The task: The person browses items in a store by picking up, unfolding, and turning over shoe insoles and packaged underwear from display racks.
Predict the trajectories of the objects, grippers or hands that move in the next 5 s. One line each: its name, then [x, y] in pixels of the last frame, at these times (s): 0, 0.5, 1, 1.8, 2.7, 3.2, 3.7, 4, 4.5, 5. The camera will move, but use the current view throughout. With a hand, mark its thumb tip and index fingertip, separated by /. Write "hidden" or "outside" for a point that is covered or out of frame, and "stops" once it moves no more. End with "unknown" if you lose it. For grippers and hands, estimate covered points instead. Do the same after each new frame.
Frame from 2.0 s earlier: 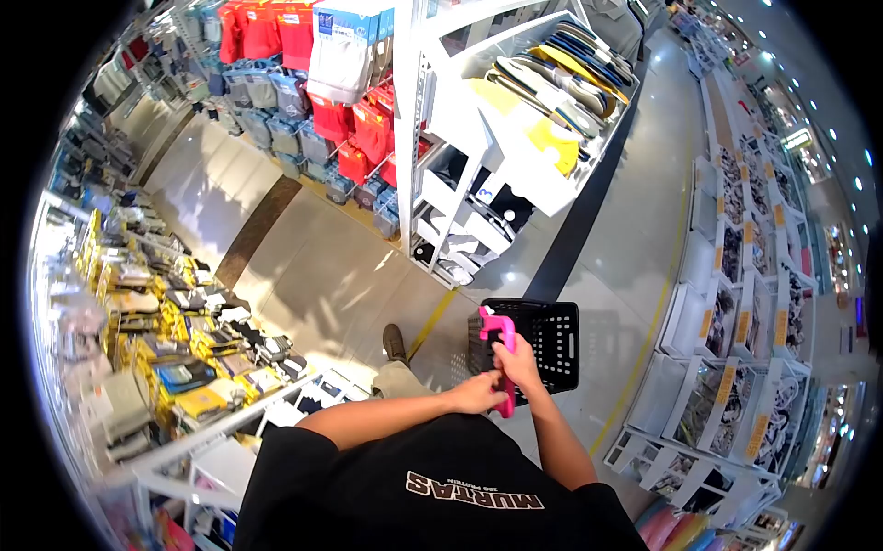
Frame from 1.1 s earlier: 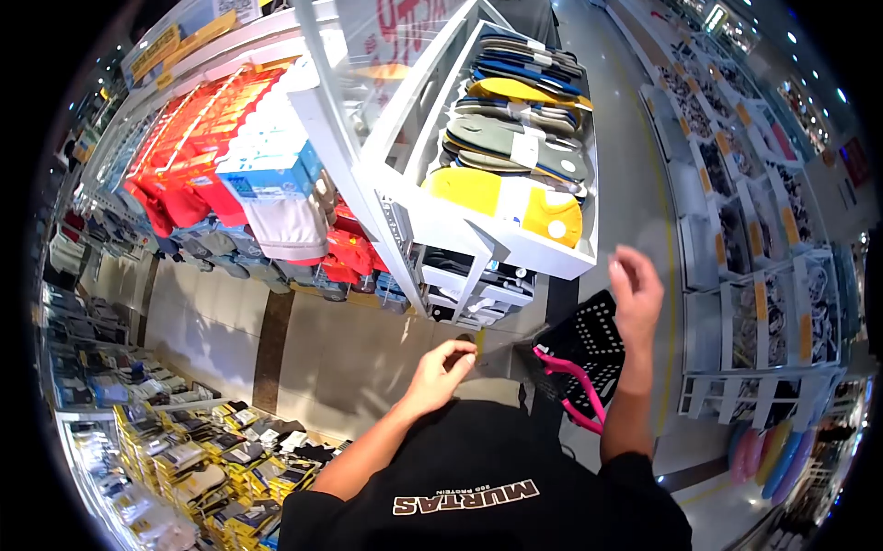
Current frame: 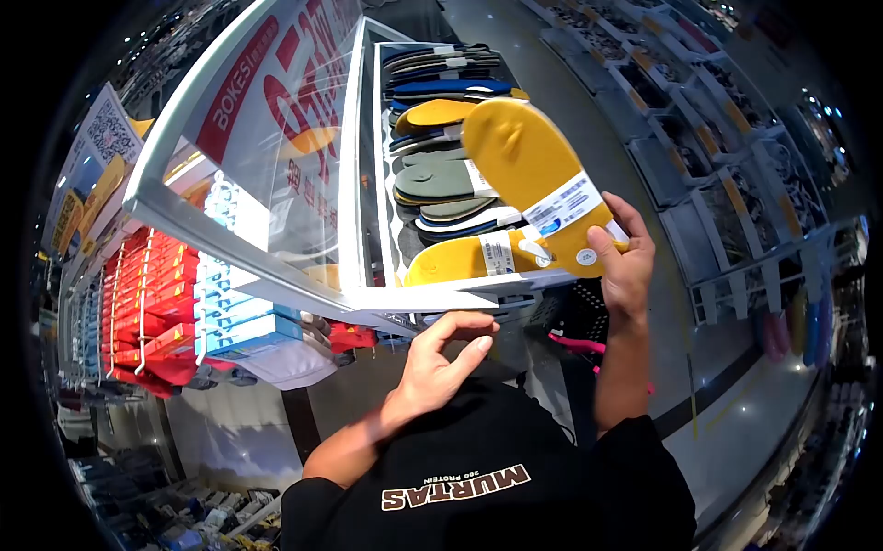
bundle of insoles with yellow top: [544, 186] [545, 320] [536, 309] [526, 316] [529, 154] [483, 220] hidden hidden hidden hidden
white underwear pack with blue header: [276, 355] [276, 355] [276, 355] [276, 355] [276, 355] [276, 355] [276, 355] [276, 355] [267, 338] [288, 397]
left hand: [488, 343]/[490, 321] [536, 341]/[525, 275] [555, 334]/[524, 271] [575, 340]/[512, 287] [658, 529]/[685, 507] outside [324, 478]/[325, 463] [272, 479]/[270, 466] [260, 399]/[226, 375] [258, 449]/[257, 436]
right hand: [591, 229]/[599, 199] [560, 378]/[589, 363] [567, 369]/[591, 345] [587, 350]/[598, 323] [587, 189]/[580, 170] [522, 228]/[515, 203] [389, 445]/[395, 424] [302, 367]/[281, 332] [247, 380]/[250, 325] [247, 430]/[250, 384]

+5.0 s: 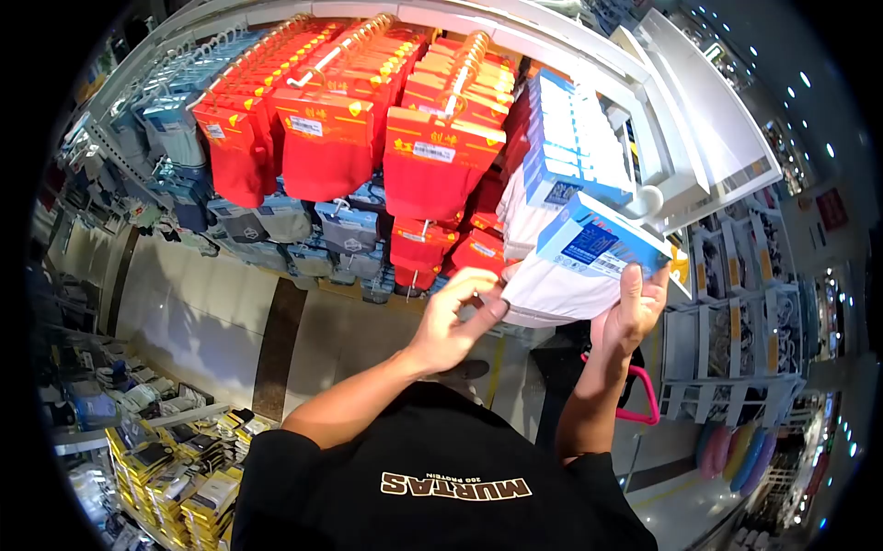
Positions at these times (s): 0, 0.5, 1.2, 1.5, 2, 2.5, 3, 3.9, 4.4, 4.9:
white underwear pack with blue header: [579, 269] [486, 331] [475, 354] [481, 355] [488, 346] [484, 337] [483, 340] [557, 225] stops
red underwear pack with hanger: [435, 165] [435, 165] [435, 165] [435, 165] [435, 165] [435, 165] [435, 165] [451, 169] [450, 254] [488, 334]
left hand: [502, 307]/[502, 293] [453, 335]/[472, 344] [475, 352]/[476, 360] [468, 354]/[471, 362] [429, 333]/[433, 342] [425, 321]/[458, 327] [455, 343]/[467, 340] [426, 156]/[414, 136] [415, 252]/[416, 230] [440, 351]/[453, 352]
right hand: [630, 264]/[649, 235] [519, 302]/[488, 296] [472, 344]/[459, 339] [469, 344]/[457, 349] [472, 341]/[473, 332] [509, 328]/[529, 315] [527, 321]/[527, 304] [587, 227]/[633, 212] [577, 316]/[598, 292] [534, 316]/[543, 302]

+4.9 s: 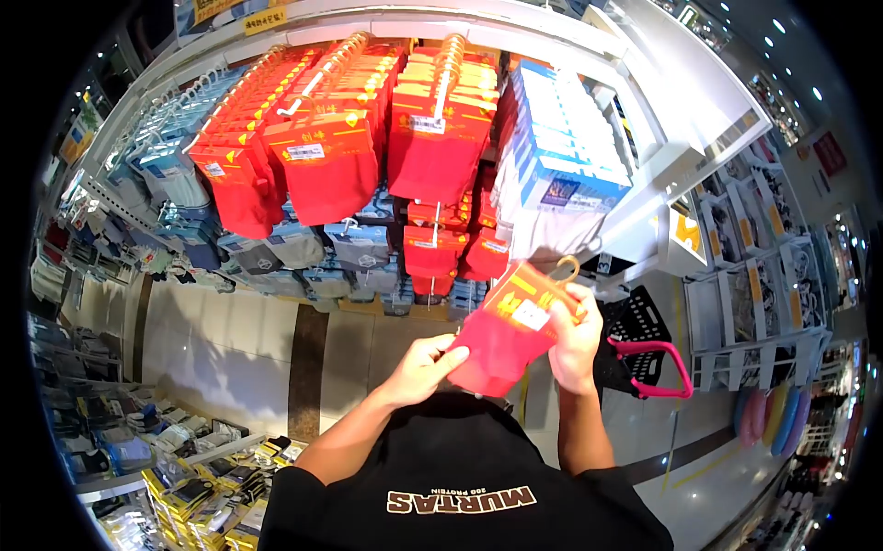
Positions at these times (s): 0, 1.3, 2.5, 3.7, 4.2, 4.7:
red underwear pack with hanger: [510, 328] [466, 336] [472, 327] [435, 165] stops
red underwear pack with hanger: [326, 168] [326, 168] [326, 168] [319, 164] [325, 179] [368, 255]
left hand: [465, 351]/[478, 350] [456, 334]/[457, 333] [430, 303]/[470, 302] [328, 174]/[277, 166] [311, 175]/[308, 166] [352, 253]/[353, 244]
right hand: [552, 303]/[560, 288] [507, 323]/[488, 326] [496, 345]/[502, 320] [451, 192]/[502, 147] [450, 279]/[460, 246] [443, 276]/[449, 257]

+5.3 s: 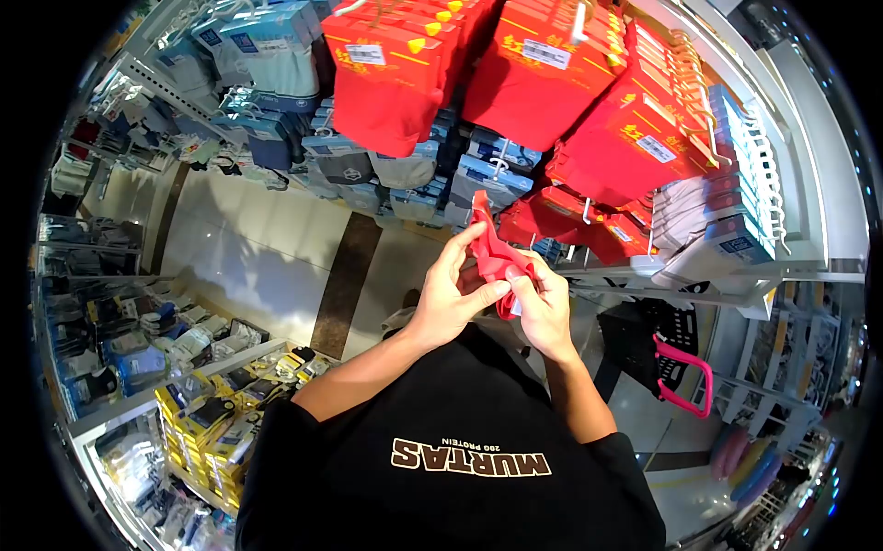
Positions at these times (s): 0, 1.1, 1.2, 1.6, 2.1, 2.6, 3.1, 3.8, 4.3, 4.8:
red underwear pack with hanger: [499, 262] [431, 303] [438, 306] [450, 298] [426, 266] [418, 284] [443, 273] [479, 197] [487, 198] [551, 97]
left hand: [505, 283]/[483, 223] [430, 309]/[438, 280] [428, 297]/[441, 281] [422, 279]/[440, 269] [417, 277]/[415, 233] [394, 271]/[408, 246] [407, 274]/[418, 236] [387, 223]/[366, 230] [386, 211]/[385, 196] [329, 160]/[325, 152]
right hand: [511, 271]/[502, 255] [456, 289]/[441, 281] [466, 290]/[448, 281] [485, 275]/[461, 264] [443, 270]/[431, 258] [430, 275]/[432, 257] [461, 270]/[439, 266] [555, 183]/[553, 160] [549, 187]/[556, 170] [609, 80]/[619, 69]

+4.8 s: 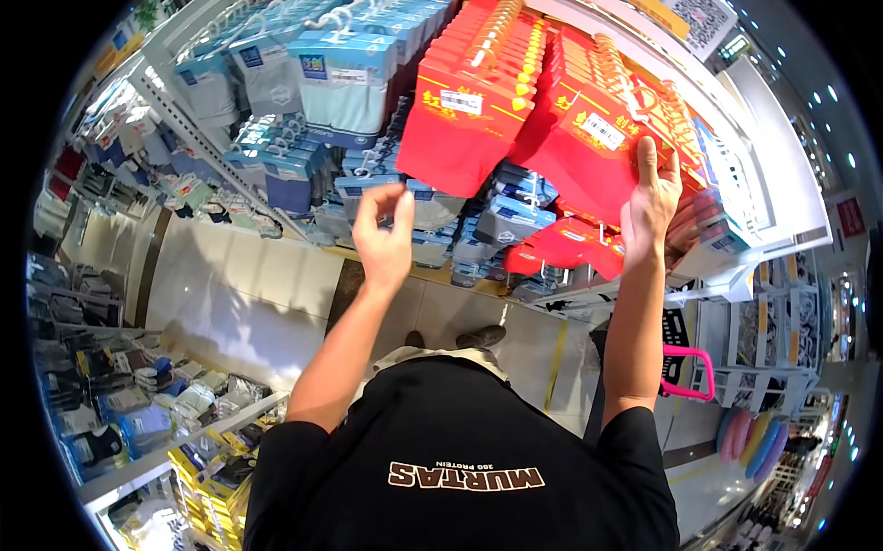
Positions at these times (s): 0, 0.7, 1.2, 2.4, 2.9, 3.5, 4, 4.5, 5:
red underwear pack with hanger: [593, 149] [571, 148] stops
red underwear pack with hanger: [458, 131] [478, 137] [505, 259] [503, 304] [494, 307] [486, 309] [485, 304] [480, 309] [471, 295]
left hand: [409, 198]/[402, 190] [456, 112]/[444, 101] [489, 222]/[487, 216] [502, 305]/[498, 272] [486, 295]/[491, 274] [473, 297]/[480, 279] [481, 293]/[482, 282] [473, 301]/[481, 287] [454, 283]/[463, 268]
right hand: [650, 143]/[650, 131] [591, 241]/[625, 222] [569, 285]/[567, 262] [517, 297]/[507, 283] [518, 291]/[504, 283] [501, 302]/[493, 281] [489, 298]/[489, 281] [499, 302]/[502, 285] [515, 287]/[512, 282]

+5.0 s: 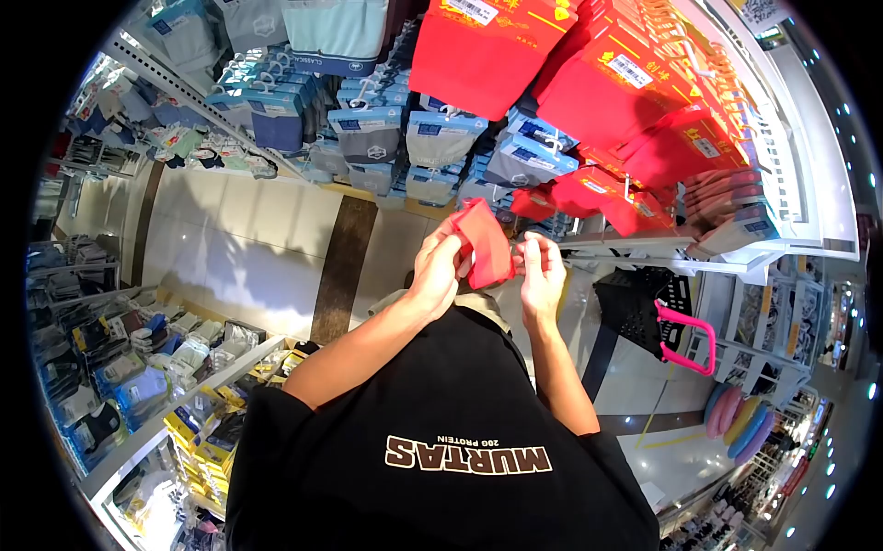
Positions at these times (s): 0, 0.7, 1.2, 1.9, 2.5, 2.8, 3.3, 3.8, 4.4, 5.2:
red underwear pack with hanger: [480, 245] [511, 141] [470, 54] stops
pale blue underwear pack with navy waistband: [335, 30] [335, 30] [335, 30] [360, 11] [294, 13] [494, 238] [512, 263] [498, 233] [508, 248] [458, 222]
left hand: [462, 231]/[472, 214] [445, 194]/[463, 183] [362, 118]/[363, 111] [314, 11]/[296, 11] [215, 35]/[241, 15] [434, 183]/[451, 179] unknown
right hand: [531, 240]/[527, 233] [557, 130]/[557, 110] [523, 46]/[518, 39] [538, 189]/[559, 166] [527, 206]/[530, 190] [597, 229]/[554, 184] [577, 236]/[554, 214] [474, 305]/[509, 221] [560, 239]/[544, 227] [465, 262]/[461, 240]

